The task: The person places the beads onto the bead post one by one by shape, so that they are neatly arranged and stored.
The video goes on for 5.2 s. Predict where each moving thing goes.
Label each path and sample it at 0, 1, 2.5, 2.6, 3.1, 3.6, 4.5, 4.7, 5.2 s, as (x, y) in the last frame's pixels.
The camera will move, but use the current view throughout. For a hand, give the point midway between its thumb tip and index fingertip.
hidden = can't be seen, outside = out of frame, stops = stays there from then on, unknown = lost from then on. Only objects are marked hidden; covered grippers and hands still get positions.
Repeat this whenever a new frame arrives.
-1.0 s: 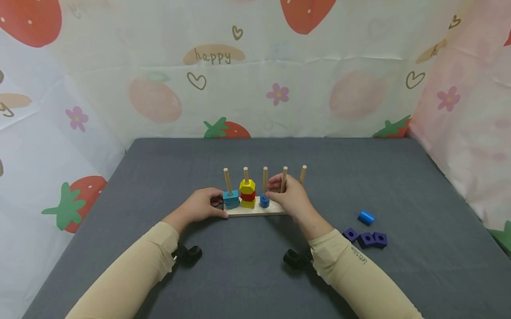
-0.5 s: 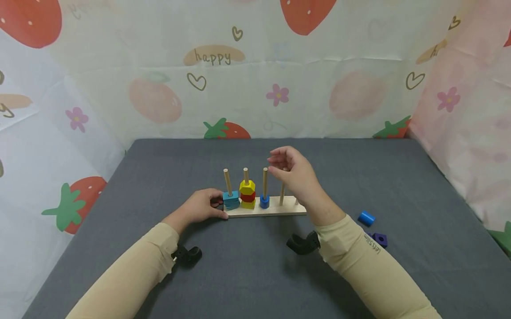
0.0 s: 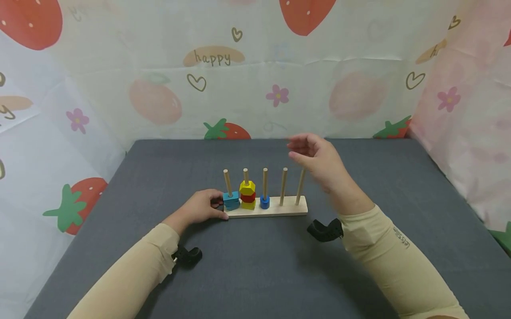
blue cylindrical bead: (367, 219) (367, 219) (366, 210) (366, 209) (355, 186) (330, 162) (273, 157) (268, 160) (264, 164)
right hand: (284, 149) (350, 186) (351, 204) (350, 203) (341, 184) (318, 163) (265, 157) (261, 160) (258, 163)

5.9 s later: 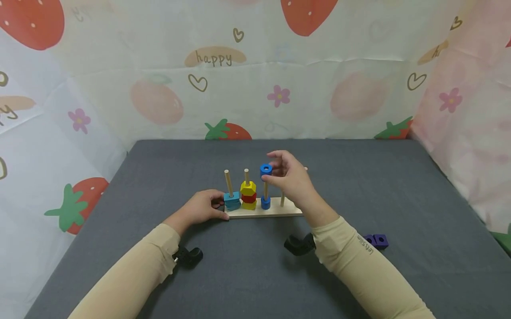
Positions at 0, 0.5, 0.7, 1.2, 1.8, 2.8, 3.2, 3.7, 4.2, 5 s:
blue cylindrical bead: (266, 172) (266, 183) (266, 185) (266, 194) stops
right hand: (262, 166) (263, 179) (263, 182) (262, 190) (263, 193) (270, 160) (289, 158) (326, 177) (353, 202) (367, 235)

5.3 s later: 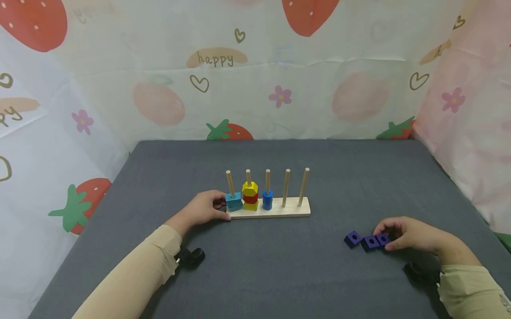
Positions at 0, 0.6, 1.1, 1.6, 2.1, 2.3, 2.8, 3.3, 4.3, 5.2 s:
purple square bead: (384, 240) (374, 215) (344, 175) (303, 155) (288, 165) (288, 166) (289, 174) (286, 185) (284, 202) (284, 203)
right hand: (368, 235) (361, 212) (333, 175) (296, 154) (281, 164) (280, 167) (283, 174) (283, 185) (282, 200) (309, 194)

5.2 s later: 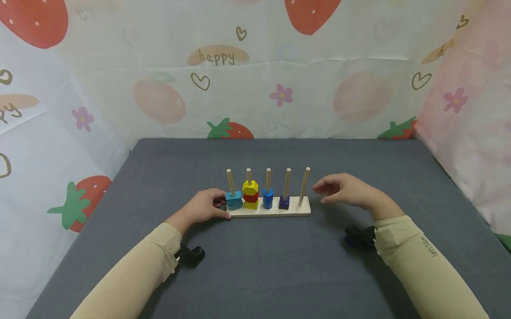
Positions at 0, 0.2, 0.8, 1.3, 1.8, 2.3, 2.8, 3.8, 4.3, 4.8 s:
purple square bead: hidden hidden (370, 243) (370, 243) (369, 238) (362, 217) (344, 175) (289, 163) (290, 163) (289, 167)
right hand: (310, 193) (325, 195) (356, 219) (358, 231) (357, 230) (354, 211) (337, 175) (287, 163) stops

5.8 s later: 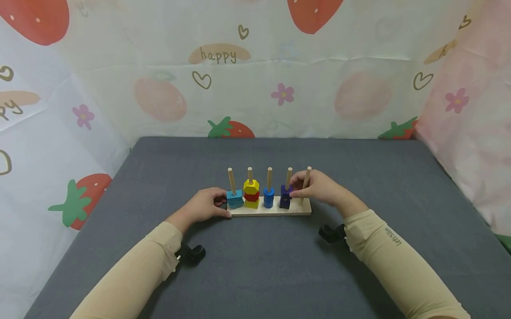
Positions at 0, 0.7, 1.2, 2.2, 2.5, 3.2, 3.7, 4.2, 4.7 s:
purple square bead: hidden hidden hidden (355, 238) (354, 235) (344, 182) (315, 150) (294, 159) (292, 166)
right hand: (284, 190) (284, 192) (311, 191) (345, 232) (343, 230) (334, 182) (308, 152) (287, 160) (285, 166)

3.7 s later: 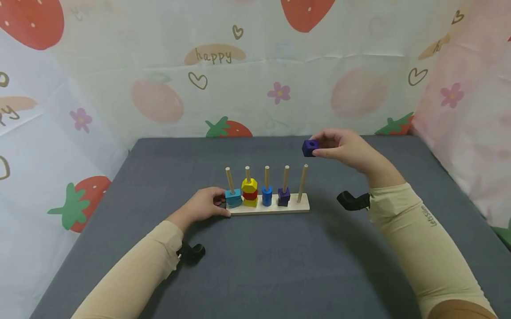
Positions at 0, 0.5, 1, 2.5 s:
purple square bead: (311, 148) (289, 158) (288, 164) (285, 188)
right hand: (304, 150) (283, 159) (282, 164) (282, 187)

